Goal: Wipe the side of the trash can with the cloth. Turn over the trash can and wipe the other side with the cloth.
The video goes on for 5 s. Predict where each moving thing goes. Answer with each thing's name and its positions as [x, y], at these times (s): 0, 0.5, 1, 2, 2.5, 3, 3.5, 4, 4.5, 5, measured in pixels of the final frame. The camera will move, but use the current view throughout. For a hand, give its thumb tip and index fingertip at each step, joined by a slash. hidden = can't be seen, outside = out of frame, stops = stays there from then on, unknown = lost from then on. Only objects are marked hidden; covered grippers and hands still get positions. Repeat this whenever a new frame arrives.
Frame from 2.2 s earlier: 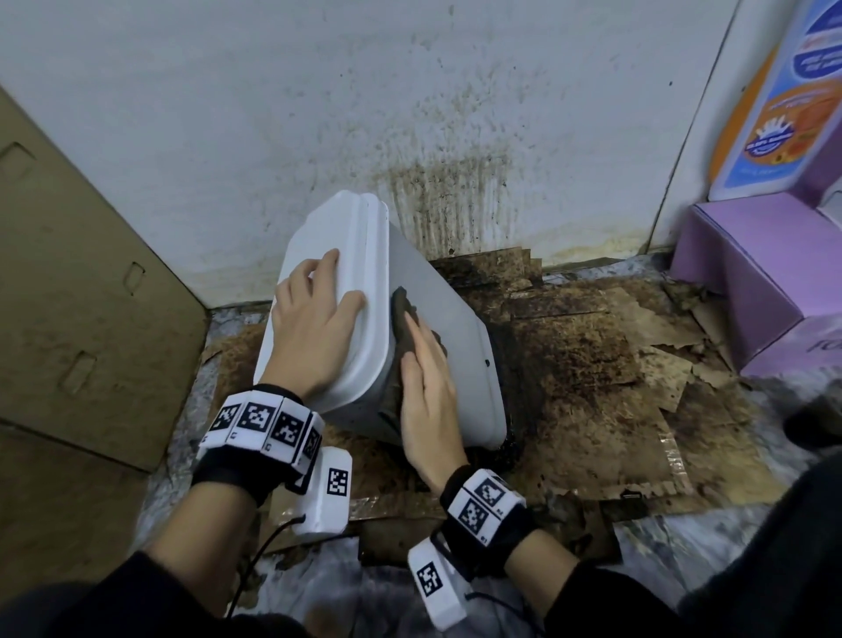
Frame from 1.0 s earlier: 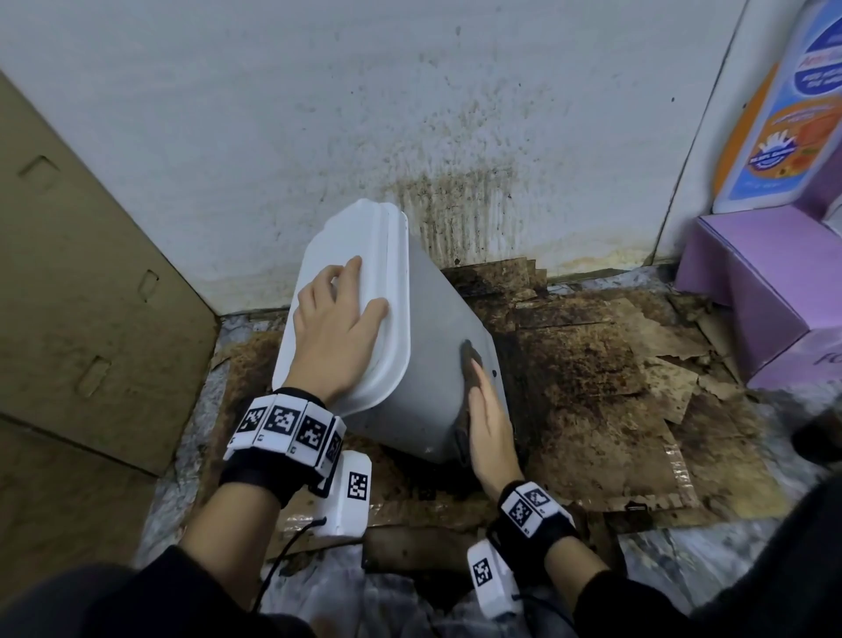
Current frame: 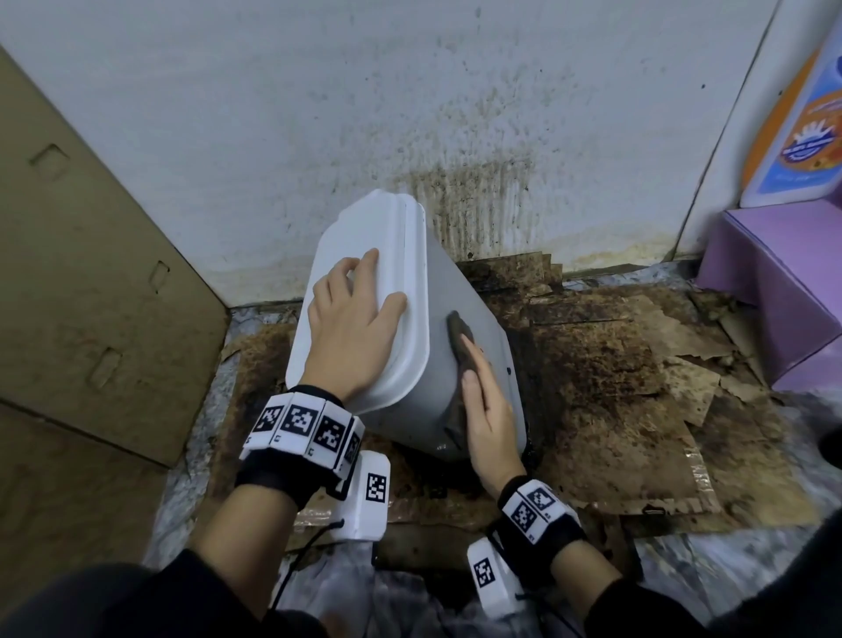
grey trash can with white lid: [401, 332] [399, 327] [418, 326] [481, 328] [479, 344] [468, 344] [470, 333] [489, 321] [493, 343] [490, 342]
dark brown cloth: [458, 368] [477, 353] [468, 296] [559, 287] [547, 331] [552, 280] [565, 244] [607, 254] [585, 314] [622, 277]
left hand: [393, 289]/[373, 247] [409, 287]/[387, 247] [425, 257]/[392, 224] [456, 302]/[392, 274] [434, 291]/[390, 249] [419, 317]/[350, 307] [426, 327]/[368, 316] [397, 274]/[360, 251] [378, 277]/[338, 250] [401, 304]/[355, 277]
right hand: [469, 372]/[465, 338] [496, 338]/[491, 315] [474, 267]/[474, 237] [506, 300]/[548, 236] [492, 339]/[585, 279] [512, 274]/[584, 242] [523, 212]/[552, 185] [577, 215]/[627, 186] [605, 279]/[643, 252] [610, 218]/[620, 200]

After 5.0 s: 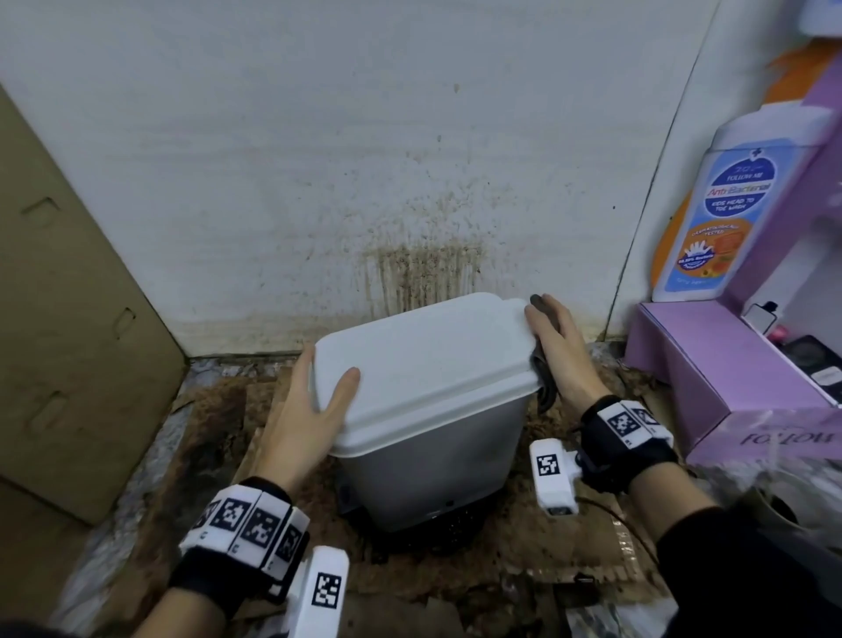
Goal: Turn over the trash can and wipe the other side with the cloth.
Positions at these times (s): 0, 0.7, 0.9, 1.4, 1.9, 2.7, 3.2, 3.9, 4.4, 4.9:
grey trash can with white lid: [429, 405] [426, 409] [421, 410] [371, 403] [335, 396] [324, 402] stops
dark brown cloth: [542, 355] [548, 380] [541, 381] [459, 371] [432, 373] [362, 374] [413, 405] [425, 416] [405, 410] [436, 436]
left hand: [352, 367]/[315, 340] [339, 350]/[316, 323] [332, 350]/[303, 330] [447, 325]/[439, 289] [360, 317]/[365, 282] [358, 316]/[359, 282] [340, 313]/[338, 274] [343, 312]/[340, 277] [329, 309]/[330, 274] [329, 311]/[329, 275]
right hand: [530, 308]/[541, 293] [553, 347]/[585, 336] [558, 347]/[564, 340] [468, 327]/[463, 310] [455, 325]/[452, 315] [374, 360]/[380, 322] [423, 398]/[425, 365] [439, 412]/[437, 379] [416, 399]/[420, 368] [452, 432]/[450, 399]

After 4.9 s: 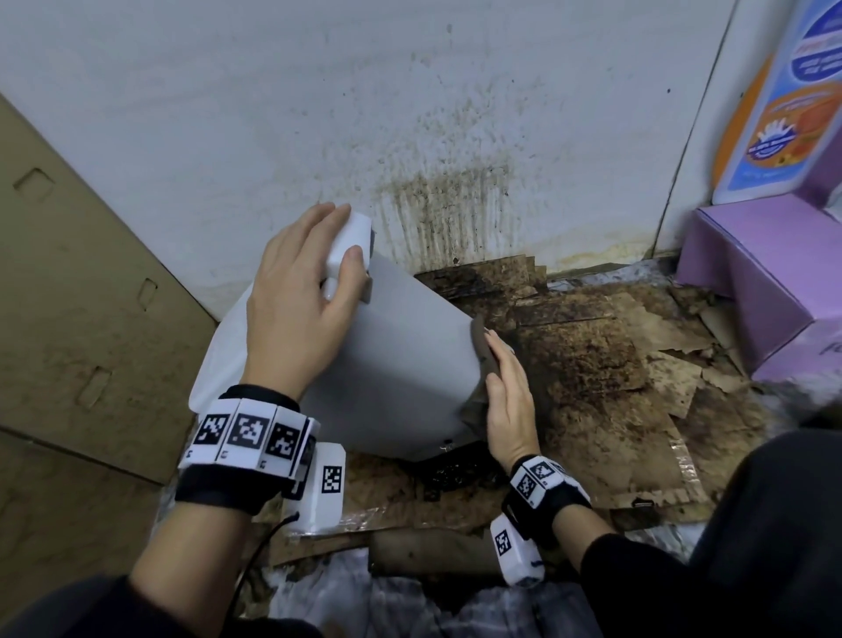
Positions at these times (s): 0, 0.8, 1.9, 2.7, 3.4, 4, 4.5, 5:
dark brown cloth: [479, 376] [399, 335] [425, 347] [475, 348] [401, 322] [486, 374] [414, 332] [484, 363]
right hand: [496, 371]/[490, 336] [405, 331]/[407, 288] [443, 331]/[441, 296] [479, 327]/[472, 302] [405, 303]/[409, 265] [493, 356]/[494, 329] [429, 319]/[420, 283] [501, 347]/[498, 325]

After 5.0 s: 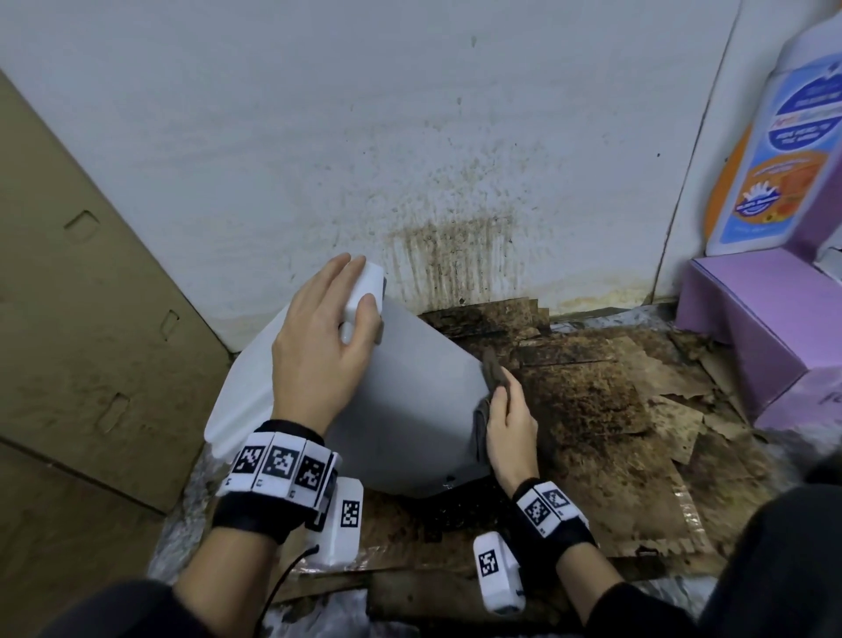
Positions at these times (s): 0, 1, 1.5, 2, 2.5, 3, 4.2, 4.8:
grey trash can with white lid: [358, 388] [393, 386] [450, 392] [469, 394] [463, 390] [464, 389] [469, 396] [470, 396]
dark brown cloth: [487, 403] [473, 325] [572, 338] [602, 345] [547, 314] [561, 323] [595, 379] [613, 317]
left hand: [363, 298]/[359, 258] [293, 299]/[313, 280] [348, 344]/[324, 342] [377, 340]/[347, 321] [376, 341]/[346, 320] [376, 343]/[348, 319] [372, 313]/[344, 303] [437, 359]/[370, 352]
right hand: [503, 387]/[500, 365] [473, 283]/[486, 241] [583, 303]/[576, 262] [622, 314]/[642, 289] [537, 326]/[524, 304] [574, 303]/[566, 283] [621, 350]/[615, 321] [625, 276]/[599, 252]

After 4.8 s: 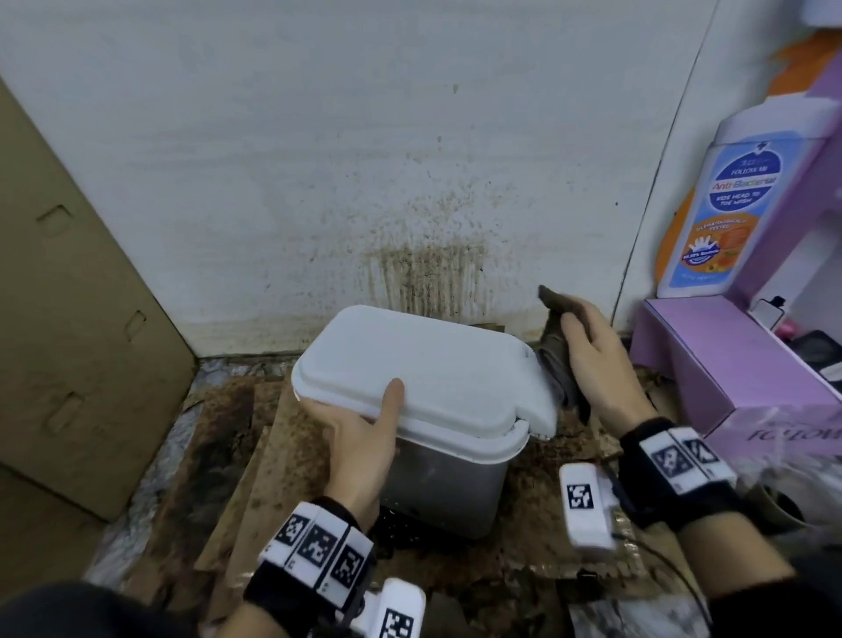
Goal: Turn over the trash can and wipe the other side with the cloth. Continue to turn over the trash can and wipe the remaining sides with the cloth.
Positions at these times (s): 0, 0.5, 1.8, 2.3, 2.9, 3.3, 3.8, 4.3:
grey trash can with white lid: [424, 414] [422, 409] [426, 401] [425, 405] [407, 415] [355, 415] [358, 412] [354, 419]
dark brown cloth: [558, 350] [521, 349] [493, 433] [491, 430] [469, 425] [422, 430] [388, 419] [376, 432]
left hand: [395, 378]/[332, 367] [418, 389]/[301, 382] [376, 351]/[371, 317] [373, 358]/[369, 323] [363, 360]/[359, 334] [389, 378]/[376, 340] [359, 389]/[350, 341] [323, 393]/[316, 345]
right hand: [570, 313]/[549, 290] [486, 344]/[480, 319] [485, 408]/[512, 373] [484, 409]/[509, 370] [479, 398]/[474, 361] [435, 398]/[419, 369] [398, 399]/[393, 368] [384, 428]/[388, 394]

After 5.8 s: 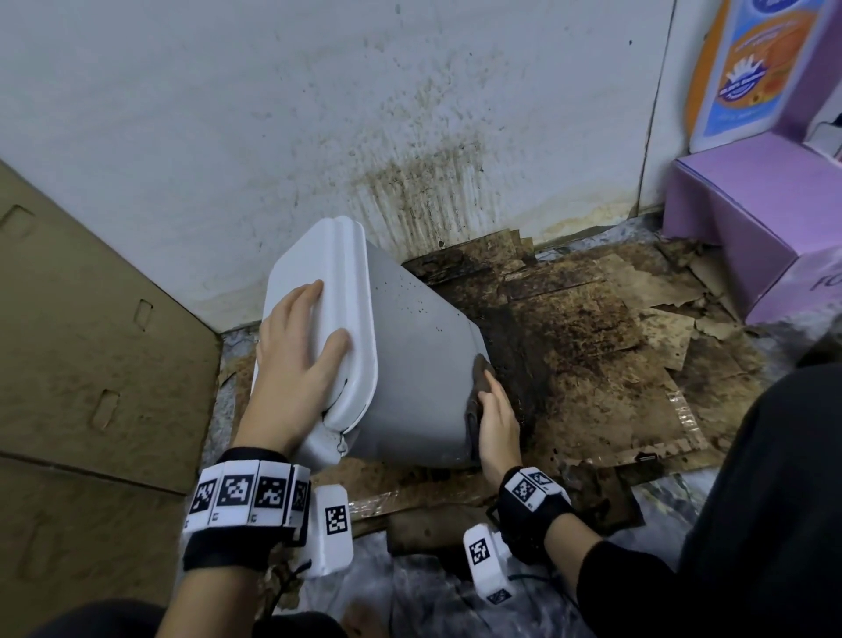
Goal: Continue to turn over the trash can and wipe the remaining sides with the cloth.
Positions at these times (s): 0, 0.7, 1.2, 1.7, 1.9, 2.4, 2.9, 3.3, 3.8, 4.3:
dark brown cloth: [476, 401] [441, 383] [466, 385] [387, 331] [382, 301] [426, 320] [445, 339] [388, 309] [454, 345] [393, 307]
right hand: [486, 390]/[486, 367] [454, 388]/[444, 353] [471, 382]/[468, 354] [386, 336]/[382, 295] [383, 299]/[382, 265] [422, 314]/[425, 288] [436, 322]/[443, 299] [364, 289]/[373, 253] [445, 327]/[450, 305] [382, 292]/[385, 260]

